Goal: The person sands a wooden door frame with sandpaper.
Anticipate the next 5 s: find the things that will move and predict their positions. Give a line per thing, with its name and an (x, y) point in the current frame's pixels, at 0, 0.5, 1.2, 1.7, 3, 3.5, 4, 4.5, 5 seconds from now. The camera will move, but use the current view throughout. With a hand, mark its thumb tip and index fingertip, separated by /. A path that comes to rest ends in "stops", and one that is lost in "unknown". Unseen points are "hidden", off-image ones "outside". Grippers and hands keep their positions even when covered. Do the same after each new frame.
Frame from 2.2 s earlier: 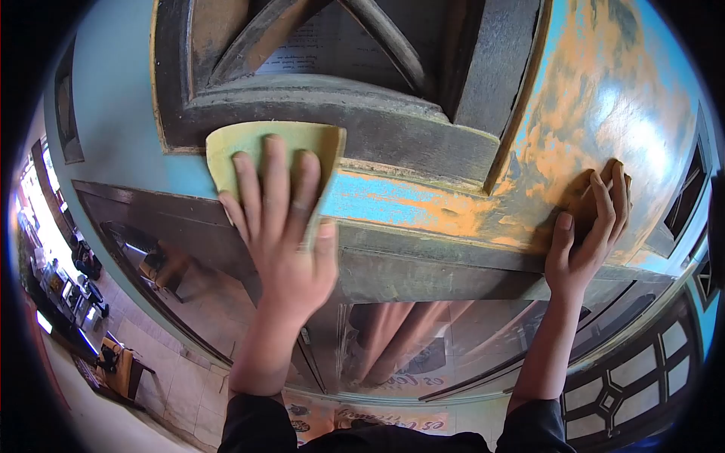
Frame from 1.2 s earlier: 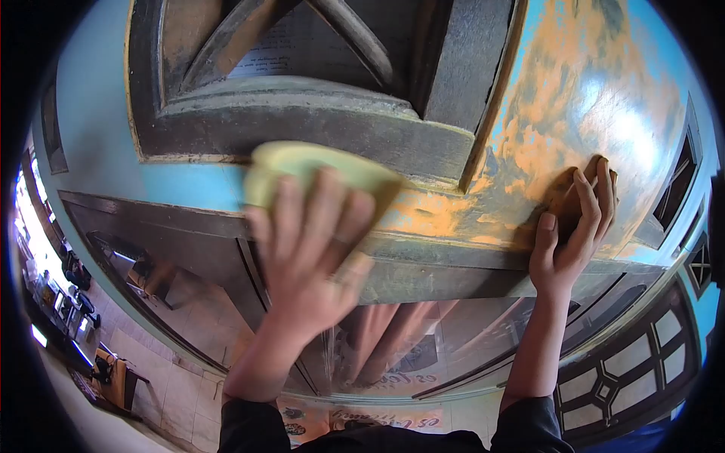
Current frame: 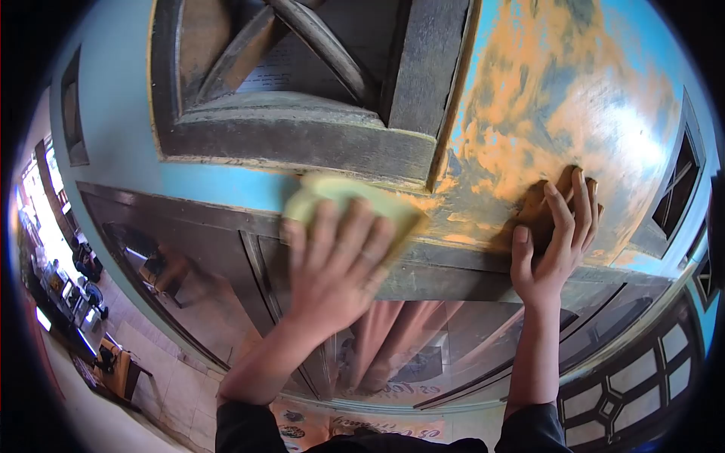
yellow-green sandpaper sheet: (353, 223) (325, 195) (505, 196) (515, 43) (579, 191) hidden (650, 36) hidden hidden
left hand: (374, 262)/(372, 212) (376, 234)/(369, 180) (500, 249)/(537, 216) (542, 128)/(539, 43) (561, 251)/(569, 242) unknown
right hand: (524, 222)/(546, 185) (598, 218)/(616, 184) (585, 249)/(605, 215) (592, 241)/(609, 205) (581, 300)/(588, 217) unknown

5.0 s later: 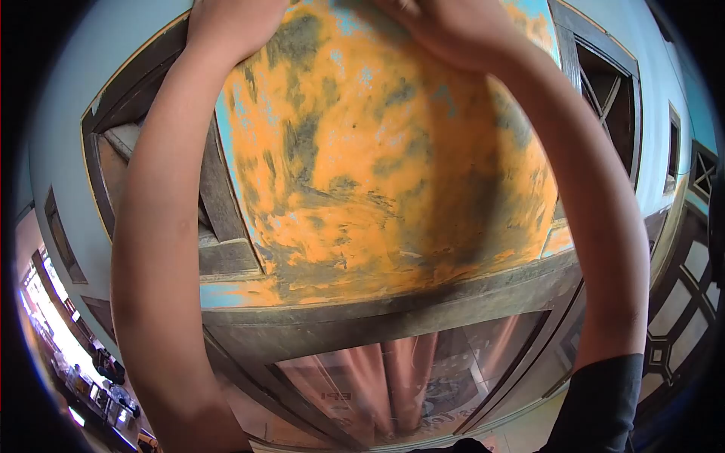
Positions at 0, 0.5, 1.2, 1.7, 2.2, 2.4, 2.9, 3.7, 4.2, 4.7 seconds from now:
right hand: outside outside outside outside outside outside outside outside outside (379, 27)/outside

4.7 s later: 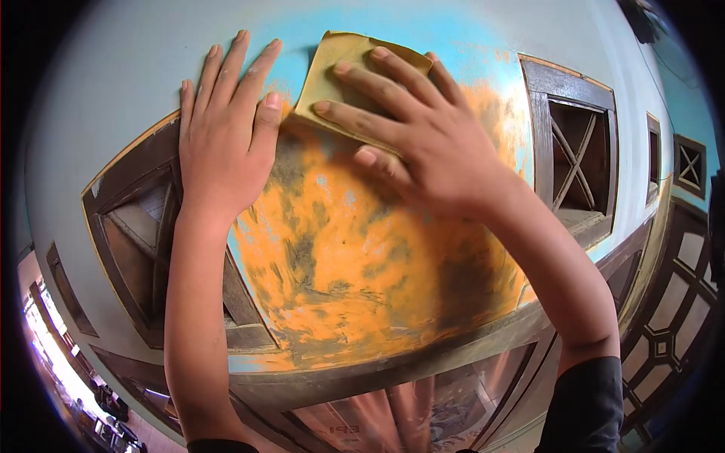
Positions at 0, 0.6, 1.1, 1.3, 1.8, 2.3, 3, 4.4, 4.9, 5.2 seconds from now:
yellow-green sandpaper sheet: (362, 91) (419, 43) (380, 100) (388, 76) (404, 63) (410, 54) (371, 95) (373, 136) (436, 45) (445, 47)
right hand: (358, 152)/(326, 109) (382, 103)/(380, 35) (382, 167)/(360, 93) (368, 155)/(359, 71) (395, 120)/(386, 55) (384, 121)/(379, 50) (357, 178)/(345, 94) (369, 207)/(351, 123) (394, 112)/(401, 33) (409, 104)/(418, 32)

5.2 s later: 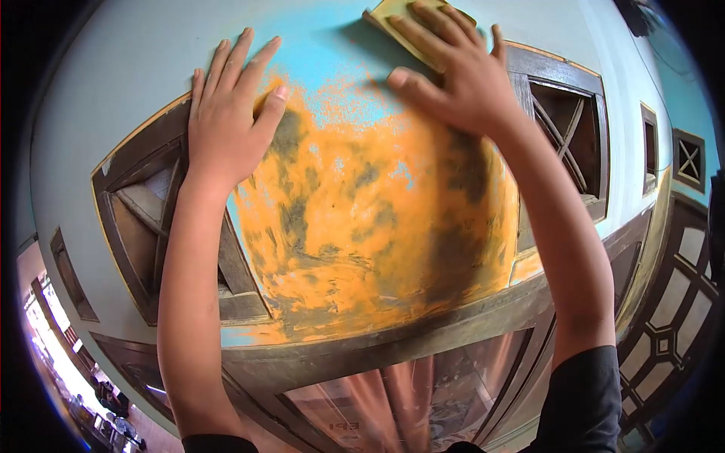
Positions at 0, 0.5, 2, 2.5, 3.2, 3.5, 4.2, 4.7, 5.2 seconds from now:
yellow-green sandpaper sheet: (421, 32) (373, 96) (252, 35) (277, 39) (262, 38) (268, 35) (274, 48) (356, 104) (288, 61)
left hand: (279, 87)/(276, 41) (346, 178)/(339, 80) (348, 59)/outside (381, 57)/(352, 3) (370, 62)/(352, 7) (346, 30)/outside (347, 59)/(351, 21) (387, 139)/(413, 104) (331, 84)/(344, 47)
right hand: (391, 82)/(398, 21) (403, 143)/(392, 121) (471, 76)/(468, 41) (494, 73)/(475, 37) (509, 79)/(478, 33) (511, 85)/(483, 37) (511, 83)/(477, 41) (513, 87)/(481, 42) (512, 91)/(481, 43)

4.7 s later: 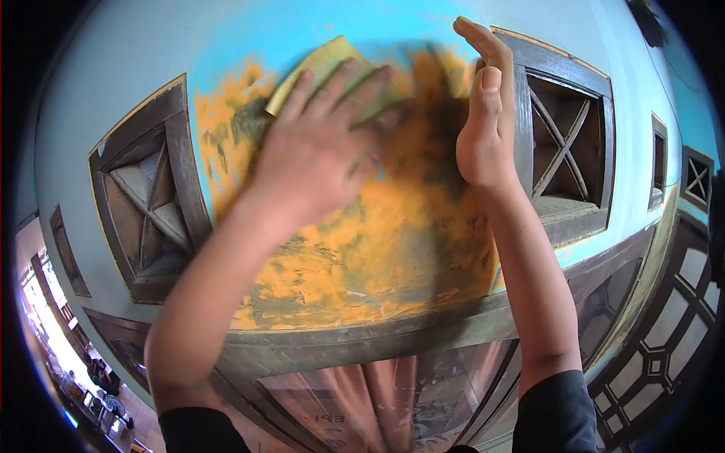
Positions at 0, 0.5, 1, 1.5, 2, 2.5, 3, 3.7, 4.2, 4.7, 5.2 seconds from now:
yellow-green sandpaper sheet: (328, 91) (263, 48) (313, 68) (261, 25) (298, 60) (279, 48) (276, 37) (268, 28) (271, 5) (315, 50) (260, 18)
left hand: (360, 127)/(390, 91) (306, 71)/(321, 33) (360, 101)/(385, 66) (312, 34)/outside (335, 77)/(357, 40) (333, 55)/(336, 13) (336, 49)/(342, 14) (312, 45)/(329, 10) (319, 22)/outside (345, 89)/(372, 49) (301, 33)/outside
right hand: (491, 68)/(463, 24) (490, 73)/(463, 25) (480, 71)/(458, 26) (395, 84)/(412, 46) (397, 103)/(405, 52) (397, 107)/(400, 51) (394, 107)/(397, 51) (401, 110)/(409, 54) (403, 120)/(411, 61) unknown

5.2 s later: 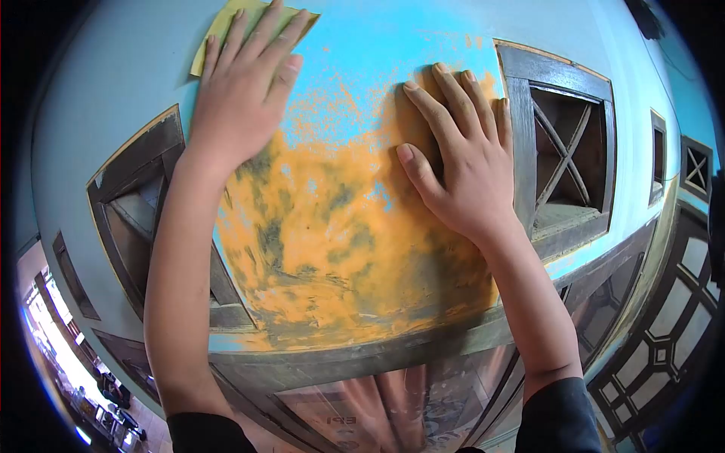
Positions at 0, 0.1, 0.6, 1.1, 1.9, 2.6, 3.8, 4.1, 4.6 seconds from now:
yellow-green sandpaper sheet: (252, 43) (286, 52) (269, 47) (309, 64) (282, 44) (260, 12) (403, 134) (372, 125) (373, 37)
left hand: (296, 58)/(310, 13) (333, 84)/(355, 38) (313, 73)/(334, 32) (355, 100)/(374, 60) (339, 84)/(354, 44) (337, 37)/(344, 4) (387, 187)/(399, 178) (320, 171)/(334, 143) (228, 126)/(229, 82)
right hand: (407, 148)/(414, 86) (410, 146)/(421, 79) (411, 143)/(437, 68) unknown

